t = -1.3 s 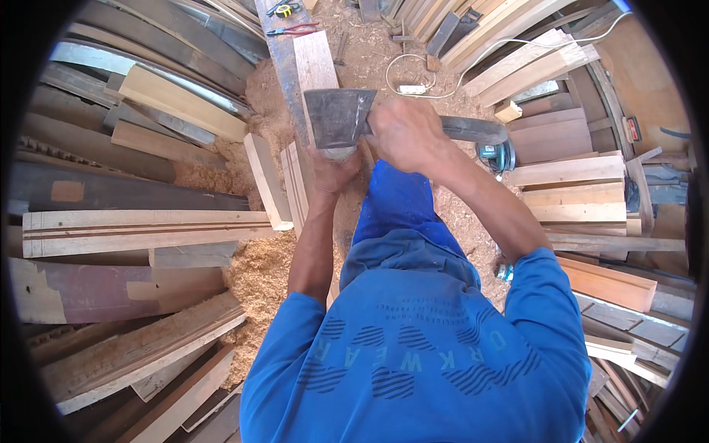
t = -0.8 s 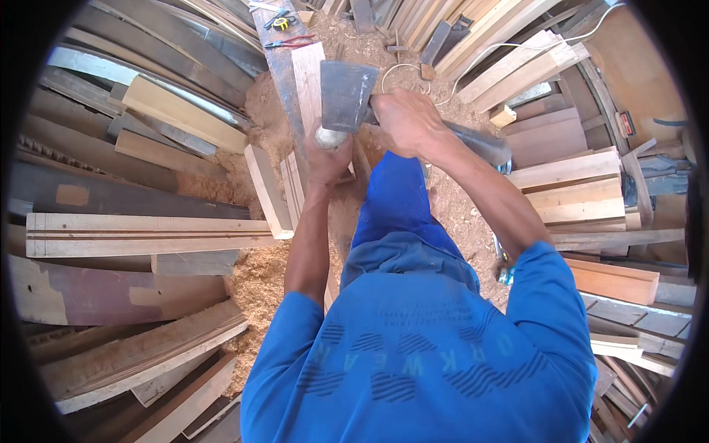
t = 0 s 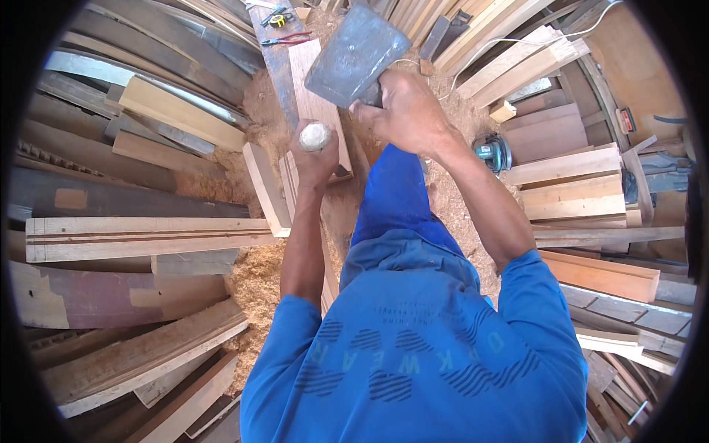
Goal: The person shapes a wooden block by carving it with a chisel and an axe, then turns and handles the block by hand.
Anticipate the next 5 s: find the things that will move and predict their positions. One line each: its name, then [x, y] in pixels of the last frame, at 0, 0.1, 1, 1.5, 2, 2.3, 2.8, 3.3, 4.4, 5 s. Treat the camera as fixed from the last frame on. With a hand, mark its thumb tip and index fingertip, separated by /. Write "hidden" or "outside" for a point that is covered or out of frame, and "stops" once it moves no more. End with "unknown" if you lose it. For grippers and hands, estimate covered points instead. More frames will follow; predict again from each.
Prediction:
axe with dark steel head: [359, 64] [358, 61] [411, 137] [466, 143] [463, 143] [464, 142] [452, 142] [440, 138] [433, 138] [439, 134]
chisel with round handle: [315, 137] [318, 136] [428, 192] [461, 195] [457, 196] [459, 195] [450, 192] [444, 181] [438, 174] [441, 174]
pale rectangular wooden block: [318, 107] [318, 107] [318, 107] [318, 107] [332, 93] [316, 115] [331, 182] [341, 167] [346, 145] [344, 156]
left hand: [334, 129]/[325, 131] [335, 127]/[326, 130] [447, 209]/[463, 194] [311, 161]/[349, 146] [368, 141]/[379, 105] [367, 128]/[368, 101] [342, 133]/[322, 125] [341, 137]/[314, 115] [339, 116]/[328, 104] [343, 154]/[317, 123]
right hand: [360, 109]/[370, 94] [358, 107]/[369, 92] [406, 165]/[404, 160] [453, 161]/[449, 160] [449, 164]/[446, 168] [451, 160]/[449, 165] [442, 162]/[438, 164] [435, 153]/[430, 161] [429, 148]/[423, 158] [433, 147]/[428, 154]

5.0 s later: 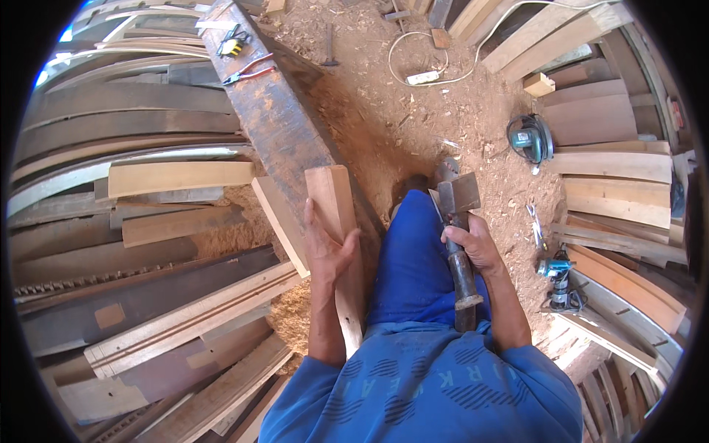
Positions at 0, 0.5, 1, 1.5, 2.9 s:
axe with dark steel head: [460, 198] [456, 209] [451, 206] [448, 210] [424, 256]
chisel with round handle: [458, 260] [454, 277] [453, 272] [450, 278] [433, 318]
pale rectangular wooden block: [341, 253] [338, 254] [336, 255] [353, 255] [303, 296]
right hand: [449, 228]/[445, 222] [444, 247]/[441, 231] [439, 243]/[438, 223] [438, 247]/[437, 238] [415, 293]/[417, 277]

